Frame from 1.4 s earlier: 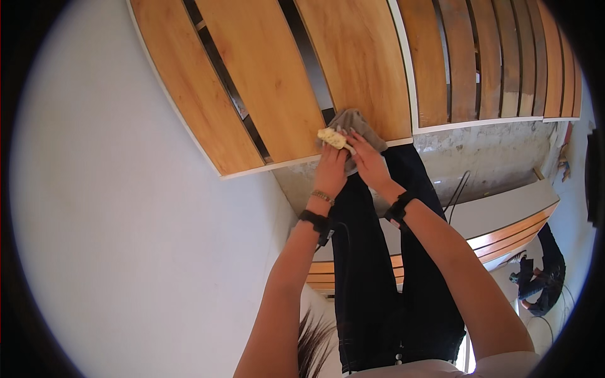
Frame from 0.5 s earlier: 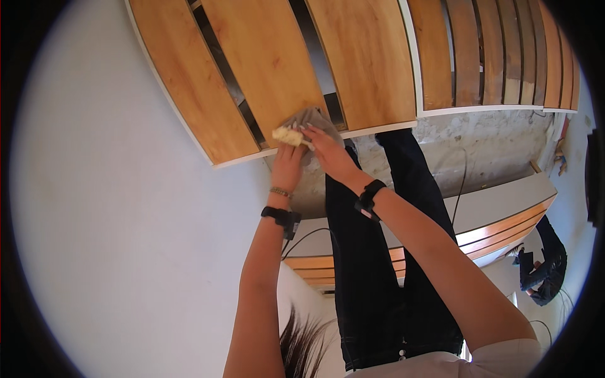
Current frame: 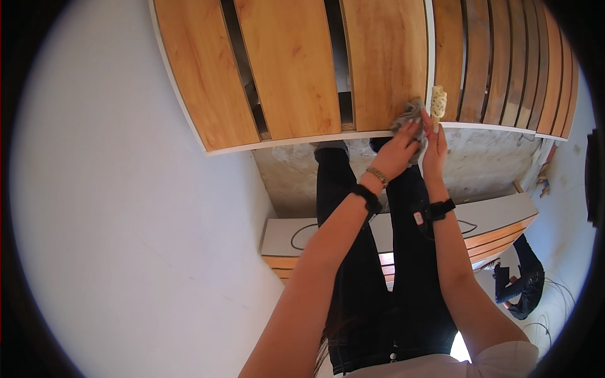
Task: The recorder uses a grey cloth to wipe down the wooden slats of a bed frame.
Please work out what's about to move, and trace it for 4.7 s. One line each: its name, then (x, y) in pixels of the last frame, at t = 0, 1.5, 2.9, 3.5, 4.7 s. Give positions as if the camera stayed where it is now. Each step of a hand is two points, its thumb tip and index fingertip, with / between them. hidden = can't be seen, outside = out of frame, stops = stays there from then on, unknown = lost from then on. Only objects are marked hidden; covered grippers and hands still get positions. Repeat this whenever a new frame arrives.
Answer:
grey cloth: (409, 125) (257, 144) (307, 281) (343, 314) (363, 275)
yellow ice cream bar on a stick: (439, 103) (435, 49) (515, 183) hidden (210, 261)
left hand: (406, 151)/(417, 141) (248, 169)/(248, 153) (307, 279)/(308, 276) (324, 325)/(325, 320) (375, 291)/(371, 287)
right hand: (434, 128)/(431, 115) (432, 75)/(418, 78) (537, 240)/(526, 228) unknown

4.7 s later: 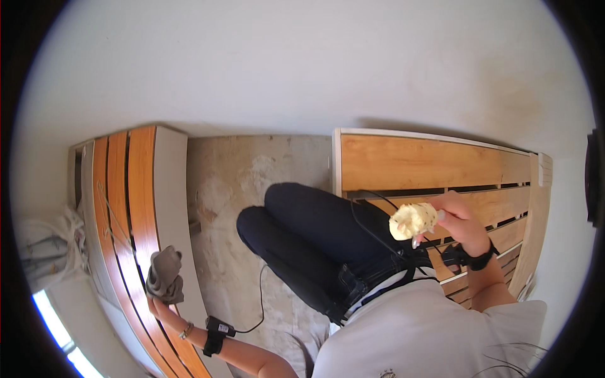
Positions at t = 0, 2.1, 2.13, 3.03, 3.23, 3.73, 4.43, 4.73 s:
grey cloth: (165, 275) (380, 203) (376, 201) (382, 164) (351, 149) (387, 149) (345, 147) (348, 151)
yellow ice cream bar on a stick: (413, 221) (426, 246) (412, 237) (394, 152) (355, 141) (394, 141) (348, 133) (354, 134)
left hand: (154, 296)/(152, 286) (342, 233)/(346, 218) (341, 232)/(345, 217) (375, 181)/(379, 159) (353, 173)/(344, 148) (382, 173)/(386, 146) (334, 164)/(336, 140) (342, 172)/(345, 146)
right hand: (432, 215)/(421, 221) (420, 225)/(420, 219) (411, 217)/(410, 211) (397, 168)/(398, 158) (366, 154)/(365, 142) (399, 157)/(399, 147) (361, 148)/(357, 139) (365, 151)/(362, 143)

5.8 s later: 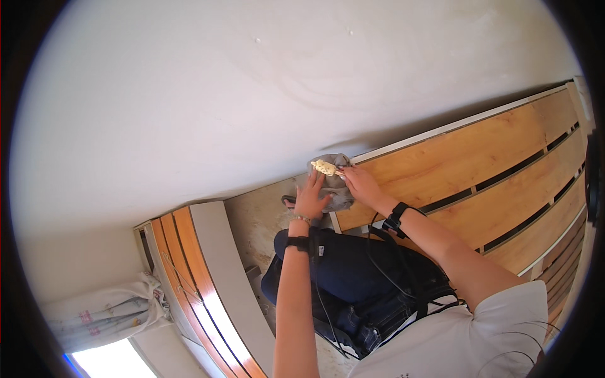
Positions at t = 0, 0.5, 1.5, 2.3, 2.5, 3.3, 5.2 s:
grey cloth: (332, 182) (347, 181) (358, 175) (361, 172) (362, 170) (356, 172) (354, 174)
yellow ice cream bar on a stick: (325, 168) (352, 166) (375, 149) (377, 147) (378, 145) (371, 147) (368, 153)
left hand: (331, 197)/(323, 174) (353, 194)/(350, 173) (181, 372)/(140, 352) (193, 362)/(154, 349) (200, 361)/(161, 350) (248, 341)/(200, 326) outside
right hand: (347, 178)/(343, 172) (370, 181)/(364, 175) (389, 165)/(383, 163) (389, 162)/(384, 159) (392, 161)/(386, 159) (384, 164)/(378, 162) (381, 168)/(376, 168)

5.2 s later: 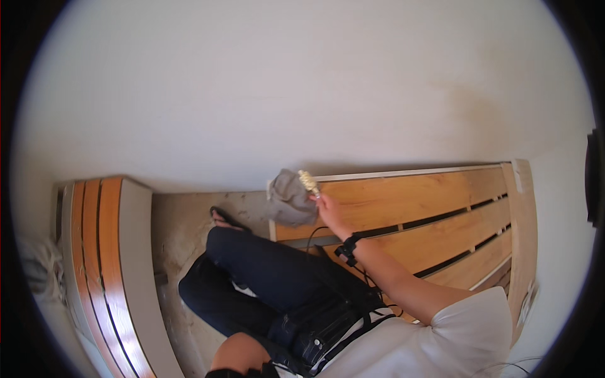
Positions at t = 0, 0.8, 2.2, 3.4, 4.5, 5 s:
grey cloth: (292, 198) (292, 200) (311, 203) (283, 211) (328, 206) (329, 205)
yellow ice cream bar on a stick: (309, 182) (310, 182) (310, 186) (277, 196) (353, 249) (369, 294)
right hand: (318, 198)/(313, 198) (321, 197)/(310, 199) (321, 204)/(316, 198) (294, 213)/(289, 215) (369, 235)/(362, 237) (388, 266)/(381, 271)

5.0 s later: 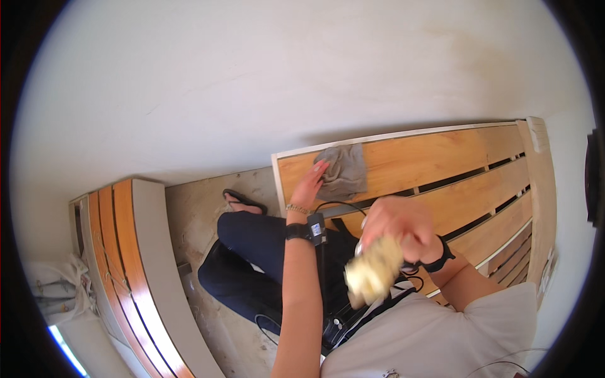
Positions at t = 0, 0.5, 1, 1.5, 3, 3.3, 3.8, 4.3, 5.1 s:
grey cloth: (341, 171) (340, 173) (340, 172) (340, 172) (340, 173) (353, 177) (393, 158) (413, 161) (379, 178)
yellow ice cream bar on a stick: (373, 269) (413, 350) (400, 349) (393, 349) (310, 159) (327, 158) (366, 150) (404, 141) (376, 150)
right hand: (392, 238)/(388, 242) (438, 319)/(409, 302) (372, 287)/(379, 288) (363, 270)/(381, 277) (327, 165)/(323, 155) (342, 169)/(340, 159) (383, 153)/(379, 145) (410, 156)/(410, 145) (381, 166)/(380, 156)

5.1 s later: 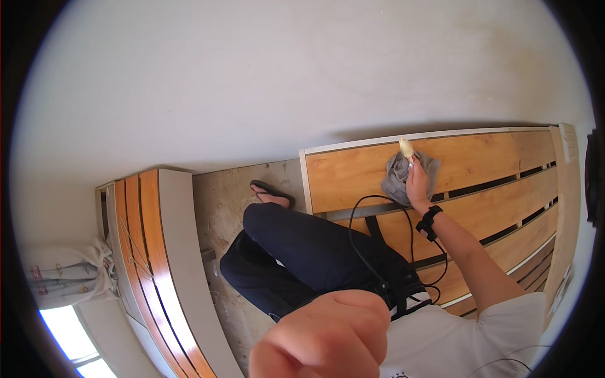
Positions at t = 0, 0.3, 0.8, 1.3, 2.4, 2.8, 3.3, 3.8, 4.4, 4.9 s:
grey cloth: (408, 178) (407, 178) (408, 179) (406, 177) (410, 176) (407, 177) (367, 177) (321, 171) (353, 173) (335, 164)
yellow ice cream bar on a stick: (406, 148) (402, 149) (400, 151) (394, 148) (403, 147) (399, 147) (335, 163) (278, 160) (335, 150) (333, 154)
left hand: outside outside outside/(315, 372) (338, 212)/(330, 213) (288, 324)/(294, 317) (299, 314)/(306, 314) (311, 291)/(314, 287) (275, 260)/(282, 259) (335, 210)/(337, 200) (340, 192)/(334, 169)
right hand: (411, 165)/(411, 155) (409, 165)/(409, 154) (409, 167)/(408, 156) (407, 165)/(406, 155) (411, 166)/(408, 155) (407, 165)/(405, 157) (357, 173)/(351, 166) (301, 167)/(296, 162) (351, 166)/(344, 158) (352, 167)/(345, 159)

